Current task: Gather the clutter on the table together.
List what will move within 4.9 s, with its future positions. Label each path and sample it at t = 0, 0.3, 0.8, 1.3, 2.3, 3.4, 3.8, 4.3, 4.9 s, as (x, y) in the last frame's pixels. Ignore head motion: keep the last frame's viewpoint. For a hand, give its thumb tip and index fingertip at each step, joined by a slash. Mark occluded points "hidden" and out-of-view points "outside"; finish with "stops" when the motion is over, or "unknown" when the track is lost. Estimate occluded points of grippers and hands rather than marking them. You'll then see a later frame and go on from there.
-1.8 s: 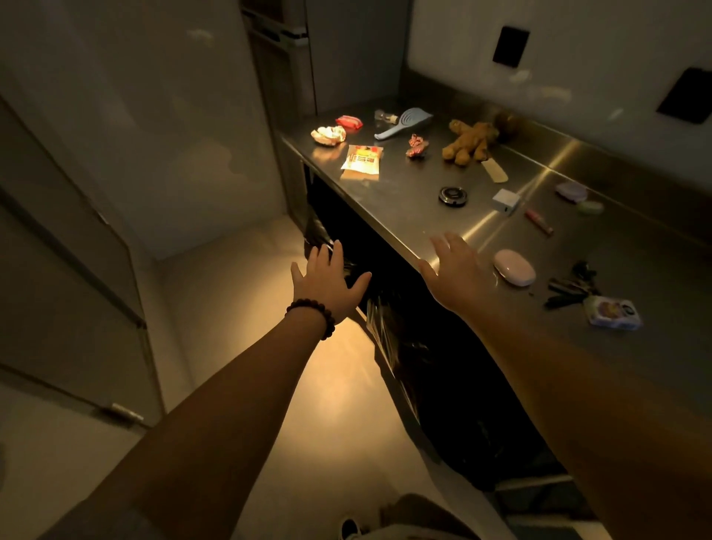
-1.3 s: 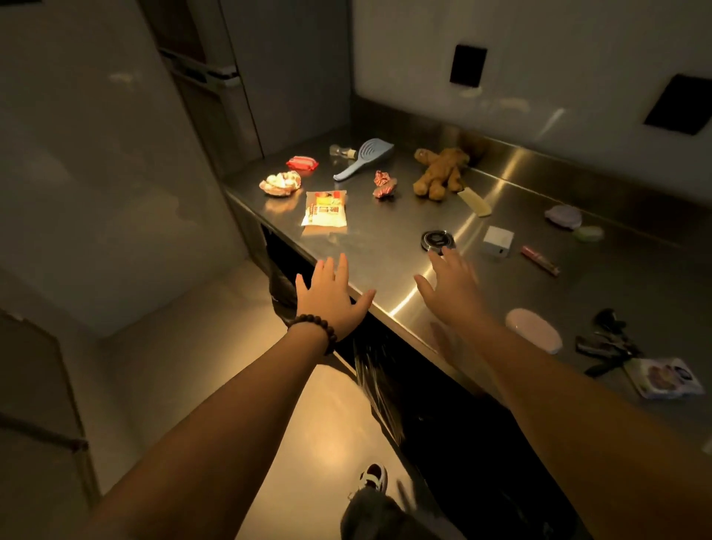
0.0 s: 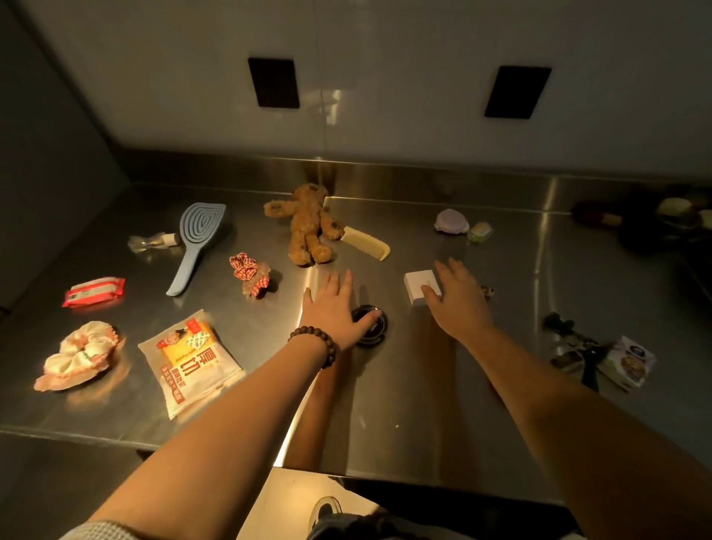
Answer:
round black tin: (369, 325) (371, 322) (362, 277) (363, 238) (355, 226) stops
white charger block: (421, 286) (419, 286) (387, 272) (382, 229) (392, 221) stops
yellow comb: (364, 243) (364, 243) (364, 243) (371, 212) (364, 201) hidden hidden hidden hidden
brown teddy bear: (307, 220) (307, 220) (307, 220) (307, 220) (301, 202) (377, 195) (373, 202) (370, 205) (367, 200)
left hand: (378, 307)/(350, 266) (385, 334)/(367, 291) (370, 283)/(355, 253) (370, 239)/(357, 217) (305, 234)/(284, 205) (346, 201)/(350, 174) (370, 214)/(360, 182) (370, 210)/(353, 187) (407, 224)/(393, 194)
right hand: (425, 282)/(438, 257) (407, 300)/(420, 270) (382, 288)/(385, 256) (377, 237)/(381, 216) (310, 229)/(310, 201) (397, 194)/(395, 174) (388, 213)/(394, 181) (368, 206)/(390, 175) (441, 240)/(459, 209)

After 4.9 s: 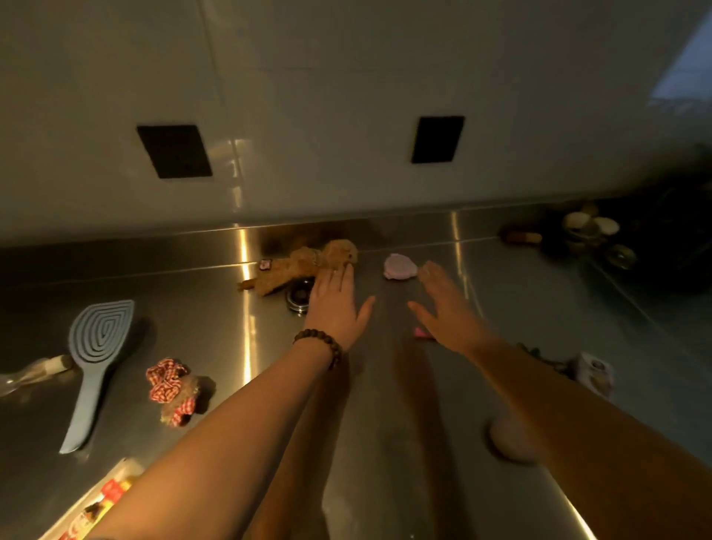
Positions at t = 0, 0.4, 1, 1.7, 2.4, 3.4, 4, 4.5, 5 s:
pink oval case: (512, 439) (512, 439) (503, 401) (404, 351) (359, 304) (359, 311) stops
pink lip balm tube: (423, 333) (423, 333) (423, 333) (398, 315) hidden (336, 299) stops
bunch of keys: (547, 361) (547, 361) (540, 382) (424, 325) (366, 289) (385, 307) stops
small tissue pack: (594, 374) (596, 374) (599, 374) (458, 304) (389, 273) (396, 282) stops
cream and pink scrunchie: outside outside outside outside outside outside outside (87, 469) (202, 346)
yellow and white snack packet: (98, 503) (98, 503) (98, 503) (98, 503) (98, 503) (98, 503) outside (195, 452) (270, 349)
red gingham hair tie: (172, 390) (172, 390) (172, 390) (172, 390) (172, 390) (172, 390) (172, 390) (207, 364) (249, 306)
light blue hairbrush: (95, 362) (95, 362) (95, 362) (95, 362) (95, 362) (95, 362) (95, 362) (92, 359) (122, 336)
left hand: (372, 294)/(347, 261) (499, 394)/(464, 337) (565, 422)/(503, 347) (446, 348)/(389, 309) (380, 288)/(339, 272) (224, 482)/(162, 480) outside (128, 495)/(82, 448) (230, 360)/(201, 327)
right hand: (410, 303)/(421, 267) (552, 396)/(574, 364) (546, 404)/(565, 358) (427, 341)/(431, 300) (377, 295)/(371, 270) (275, 435)/(257, 400) outside (145, 475)/(145, 419) (238, 360)/(239, 320)

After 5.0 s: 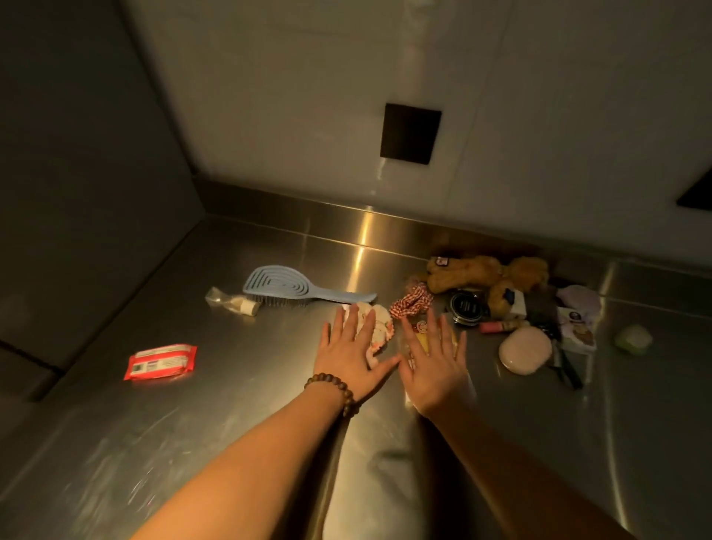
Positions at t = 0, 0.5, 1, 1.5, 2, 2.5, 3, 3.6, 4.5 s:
cream and pink scrunchie: (373, 327) (391, 307) (383, 307) stops
yellow and white snack packet: (436, 356) (459, 344) (449, 339) stops
red gingham hair tie: (413, 299) (424, 288) stops
light blue hairbrush: (303, 289) (304, 287) (306, 289) (382, 246) (447, 263) (435, 259) stops
red wipes packet: (160, 362) (160, 362) (160, 362) (160, 362) (160, 362) (160, 362) (182, 355) (296, 307) (369, 279)
clear tube with white cap: (231, 302) (231, 302) (231, 302) (231, 302) (231, 302) (231, 302) (230, 294) (342, 284) (391, 264)
left hand: (398, 352)/(371, 307) (396, 318)/(383, 290) (301, 300)/(273, 258) (369, 261)/(341, 217) (434, 270)/(409, 240) (313, 279)/(290, 246) (192, 370)/(156, 321) (314, 313)/(294, 279) (381, 295)/(365, 266)
right hand: (398, 352)/(410, 313) (409, 318)/(423, 290) (331, 296)/(324, 268) (400, 262)/(400, 235) (460, 297)/(465, 269) (336, 273)/(338, 247) (219, 321)/(210, 288) (327, 302)/(332, 275) (382, 297)/(391, 269)

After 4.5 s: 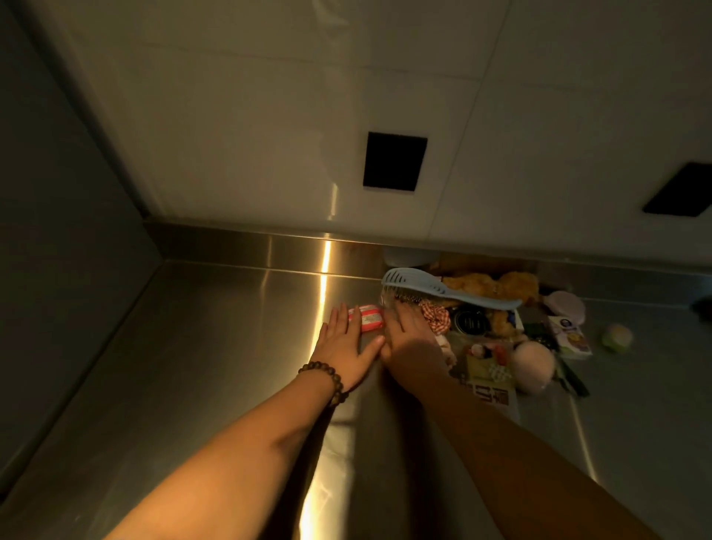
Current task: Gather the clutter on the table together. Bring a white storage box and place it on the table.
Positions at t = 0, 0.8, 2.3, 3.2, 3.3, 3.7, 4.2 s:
red wipes packet: (365, 318) (350, 313) stops
clear tube with white cap: (388, 301) (391, 338) hidden hidden hidden hidden hidden
left hand: (381, 335)/(356, 303) (514, 500)/(481, 411) outside outside outside outside outside
right hand: (382, 337)/(386, 304) (528, 491)/(555, 458) unknown

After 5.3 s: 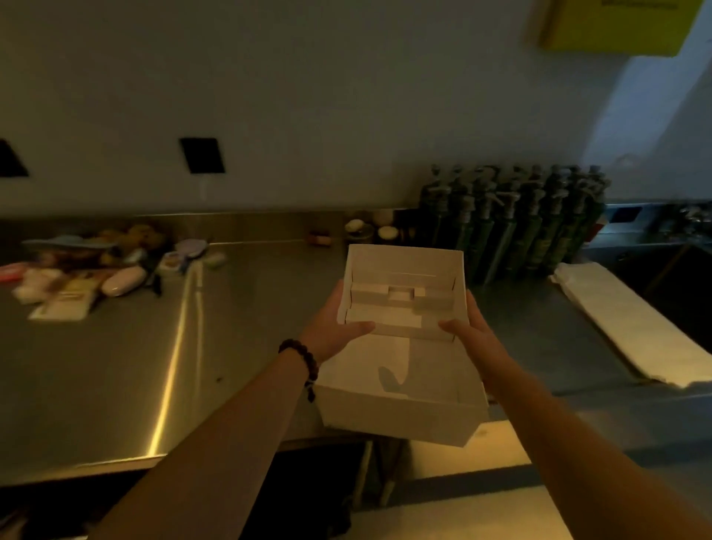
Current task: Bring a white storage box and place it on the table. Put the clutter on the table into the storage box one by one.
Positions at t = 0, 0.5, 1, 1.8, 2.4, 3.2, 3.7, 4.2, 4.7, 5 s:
pink oval case: (123, 281) (123, 281) (123, 281) (123, 281) (123, 281) (123, 281) (107, 285) (119, 288) (98, 310) (91, 305)
cream and pink scrunchie: (40, 284) (40, 284) (40, 284) (40, 284) (40, 284) (40, 284) (24, 286) (43, 296) (23, 297) (55, 284)
white storage box: (402, 340) (251, 329) (261, 285) (279, 284) (286, 283) stops
left hand: (375, 319)/(357, 276) (202, 318)/(173, 277) (215, 262)/(202, 232) (235, 258)/(224, 229) (176, 245)/(167, 225) outside (18, 291)/(11, 267) (32, 300)/(26, 279) (2, 296)/(0, 277) (31, 284)/(33, 264)
right hand: (437, 319)/(450, 281) (266, 302)/(276, 264) (270, 259)/(285, 234) (276, 263)/(292, 237) (219, 245)/(239, 221) (54, 295)/(73, 275) (64, 295)/(86, 267) (89, 290)/(103, 279) (67, 320)/(80, 304) (60, 315)/(74, 294)

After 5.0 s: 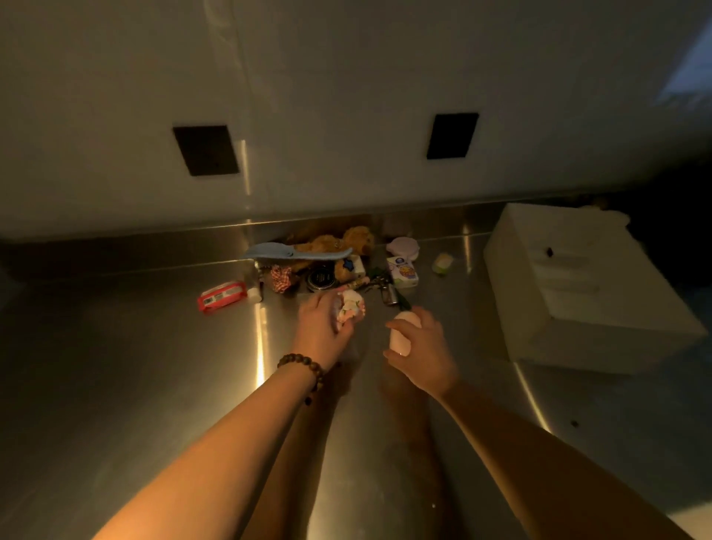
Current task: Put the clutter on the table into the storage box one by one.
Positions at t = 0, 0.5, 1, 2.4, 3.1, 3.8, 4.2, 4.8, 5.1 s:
pink oval case: (404, 333) (607, 265) (636, 258) hidden hidden (594, 305) stops
pink lip balm tube: (358, 283) (358, 283) (358, 283) (358, 283) (358, 283) (358, 283) (352, 289) (359, 280) (468, 226)
cream and pink scrunchie: (348, 306) (522, 243) (566, 305) (555, 312) (555, 312) hidden hidden hidden hidden
yellow and white snack packet: (336, 324) (336, 324) (336, 324) (336, 324) (336, 324) (342, 317) (310, 325) (326, 316) (406, 260)
left hand: (354, 314)/(337, 286) (530, 254)/(515, 224) (589, 266)/(563, 232) (550, 265)/(536, 227) (550, 248)/(521, 227) (373, 333)/(316, 298) (323, 346)/(289, 299) (338, 329)/(309, 302) (416, 280)/(389, 248)
right hand: (385, 349)/(386, 321) (588, 273)/(600, 238) (614, 273)/(616, 243) (594, 317)/(568, 293) (565, 257)/(567, 223) (374, 319)/(375, 285) (352, 301)/(343, 281) (361, 283)/(351, 276) (474, 231)/(466, 223)

